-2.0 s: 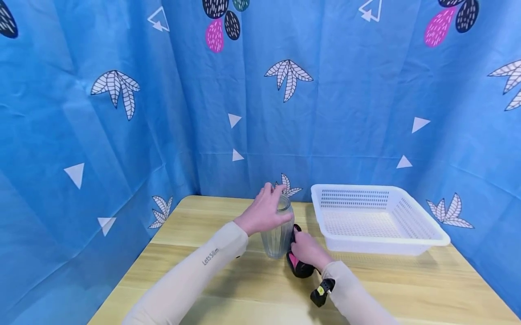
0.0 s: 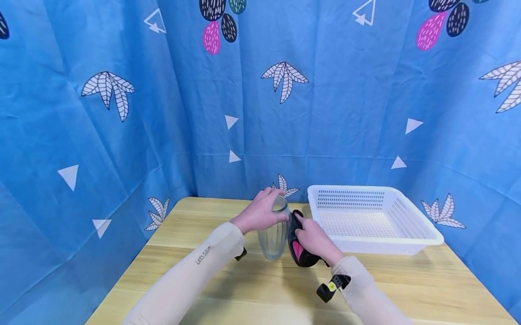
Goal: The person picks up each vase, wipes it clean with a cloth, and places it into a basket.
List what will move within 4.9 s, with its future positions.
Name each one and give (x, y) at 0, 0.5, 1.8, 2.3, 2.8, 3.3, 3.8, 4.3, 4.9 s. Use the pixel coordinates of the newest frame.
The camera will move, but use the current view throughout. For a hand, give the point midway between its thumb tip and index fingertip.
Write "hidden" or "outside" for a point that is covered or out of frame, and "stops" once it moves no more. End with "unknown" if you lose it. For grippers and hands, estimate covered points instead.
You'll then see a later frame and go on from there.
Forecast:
black and pink scrub brush: (300, 240) (298, 229) (300, 221) (298, 236) (300, 251) (301, 224) (299, 246) (302, 244) (301, 229)
right hand: (293, 221) (293, 212) (295, 206) (292, 221) (291, 233) (296, 208) (292, 229) (293, 225) (295, 211)

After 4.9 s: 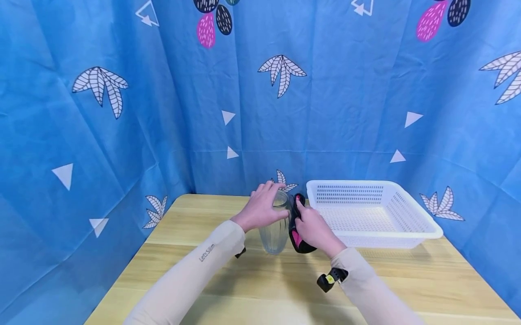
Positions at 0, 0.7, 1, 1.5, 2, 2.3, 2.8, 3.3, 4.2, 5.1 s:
black and pink scrub brush: (300, 225) (300, 248) (301, 233) (299, 227) (299, 250) (300, 240) (300, 215) (298, 232) (302, 224) (298, 248)
right hand: (293, 207) (289, 232) (294, 214) (294, 210) (289, 233) (293, 220) (293, 198) (293, 215) (296, 204) (291, 229)

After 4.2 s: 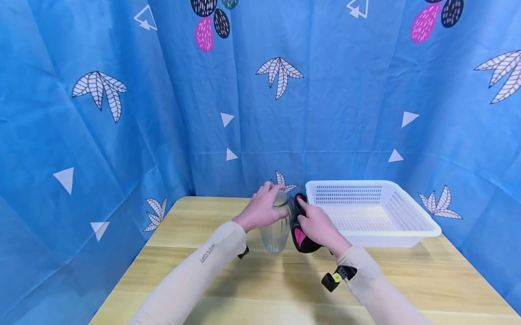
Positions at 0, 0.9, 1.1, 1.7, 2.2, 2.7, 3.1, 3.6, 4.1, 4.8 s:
black and pink scrub brush: (302, 225) (299, 249) (301, 240) (301, 220) (299, 249) (300, 236) (298, 219) (298, 249) (300, 238) (300, 227)
right hand: (295, 205) (291, 230) (293, 220) (295, 201) (290, 232) (293, 217) (293, 203) (289, 233) (293, 219) (294, 211)

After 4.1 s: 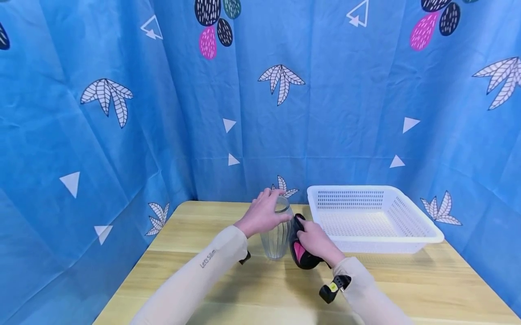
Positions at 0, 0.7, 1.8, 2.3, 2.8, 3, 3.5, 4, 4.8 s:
black and pink scrub brush: (302, 243) (301, 232) (304, 227) (301, 231) (300, 258) (302, 255) (303, 224) (300, 242) (304, 243)
right hand: (294, 224) (296, 216) (297, 209) (296, 215) (292, 240) (294, 235) (296, 207) (294, 225) (297, 222)

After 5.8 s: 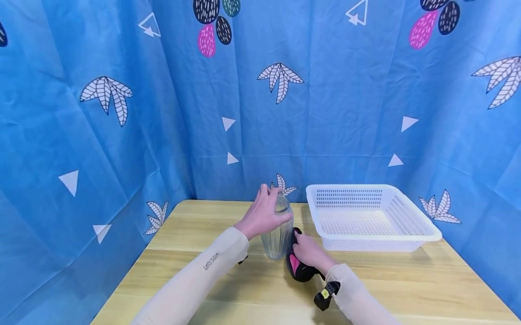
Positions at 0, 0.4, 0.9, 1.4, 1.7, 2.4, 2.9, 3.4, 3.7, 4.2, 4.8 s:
black and pink scrub brush: (299, 256) (302, 242) (300, 221) (299, 256) (303, 249) (301, 225) (300, 256) (304, 235) (302, 221) (301, 253) (304, 239)
right hand: (291, 238) (295, 222) (294, 205) (292, 236) (293, 230) (294, 207) (291, 240) (298, 215) (297, 204) (294, 235) (297, 218)

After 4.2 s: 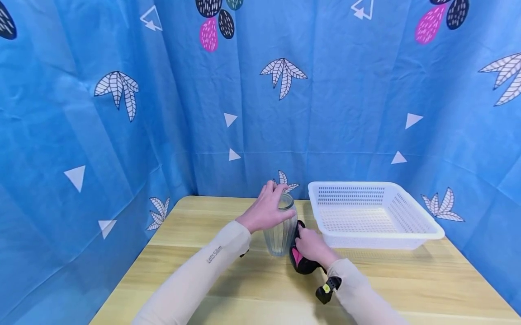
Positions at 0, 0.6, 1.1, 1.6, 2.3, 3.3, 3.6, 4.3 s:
black and pink scrub brush: (302, 249) (305, 235) (302, 226) (299, 253) (303, 225) (302, 253) (302, 240) (301, 233)
right hand: (295, 231) (298, 215) (298, 208) (293, 234) (298, 205) (294, 234) (295, 220) (298, 216)

